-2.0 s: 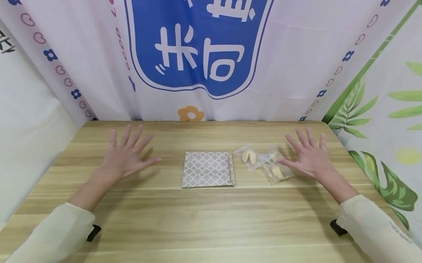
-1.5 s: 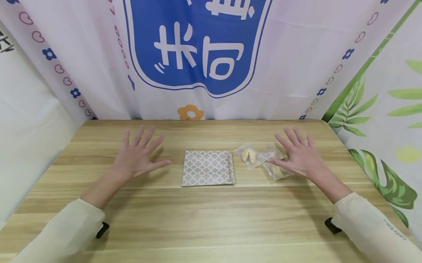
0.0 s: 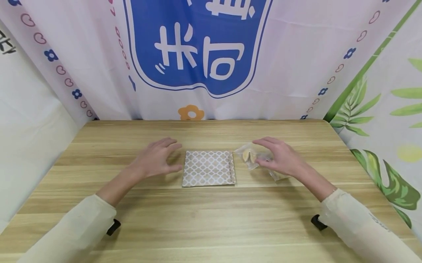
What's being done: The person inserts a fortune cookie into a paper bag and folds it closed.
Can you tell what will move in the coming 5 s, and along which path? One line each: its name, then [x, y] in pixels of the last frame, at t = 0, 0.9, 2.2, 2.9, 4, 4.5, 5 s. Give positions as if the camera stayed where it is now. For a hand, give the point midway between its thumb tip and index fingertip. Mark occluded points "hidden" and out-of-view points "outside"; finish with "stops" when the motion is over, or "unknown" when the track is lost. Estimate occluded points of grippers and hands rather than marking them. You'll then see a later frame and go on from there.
left hand: [177, 156] [190, 159] [198, 167] unknown
right hand: [248, 151] [232, 158] [223, 164] stops

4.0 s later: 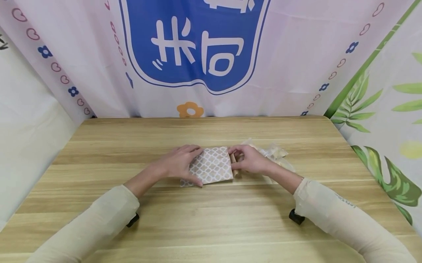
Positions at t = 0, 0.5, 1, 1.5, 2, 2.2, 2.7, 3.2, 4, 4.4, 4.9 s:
right hand: [224, 161] [223, 162] [223, 163] [222, 156] [223, 159] [223, 159] [222, 155] [222, 157] [224, 149] stops

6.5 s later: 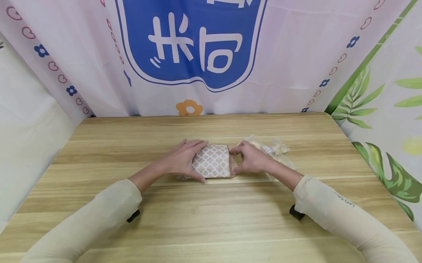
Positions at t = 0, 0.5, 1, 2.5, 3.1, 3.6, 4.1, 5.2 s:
right hand: [225, 163] [225, 161] [228, 158] [249, 141] [248, 143] [249, 143] [247, 143] [244, 147]

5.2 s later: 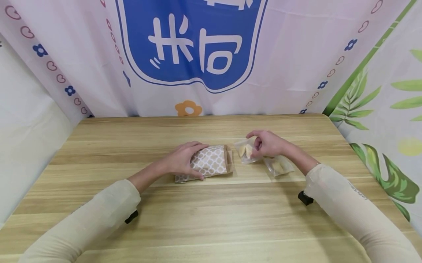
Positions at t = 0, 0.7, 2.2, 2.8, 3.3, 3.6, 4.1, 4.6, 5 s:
wrapped fortune cookie: [246, 150] [244, 152] [241, 152] [236, 153] [236, 154] [236, 154] [234, 156] [231, 158] [230, 159]
right hand: [243, 148] [242, 152] [240, 154] [236, 156] [234, 156] [233, 157] [229, 158] [225, 160] [223, 159]

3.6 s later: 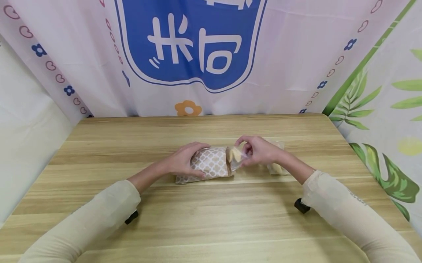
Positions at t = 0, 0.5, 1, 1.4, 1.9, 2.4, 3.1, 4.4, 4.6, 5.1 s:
right hand: [233, 157] [229, 158] [224, 160] [223, 159] [224, 159] [222, 159] [222, 158] [239, 150] [242, 148] [249, 145]

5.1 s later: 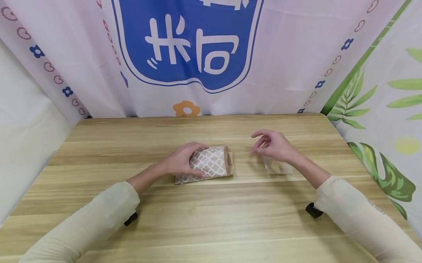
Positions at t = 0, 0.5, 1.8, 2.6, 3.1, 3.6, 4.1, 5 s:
wrapped fortune cookie: [273, 147] [273, 147] [273, 147] [274, 147] [274, 146] [273, 143] [270, 139] [263, 140]
right hand: [247, 145] [256, 141] [268, 147] [267, 147] [267, 148] [267, 144] [265, 142] [259, 143]

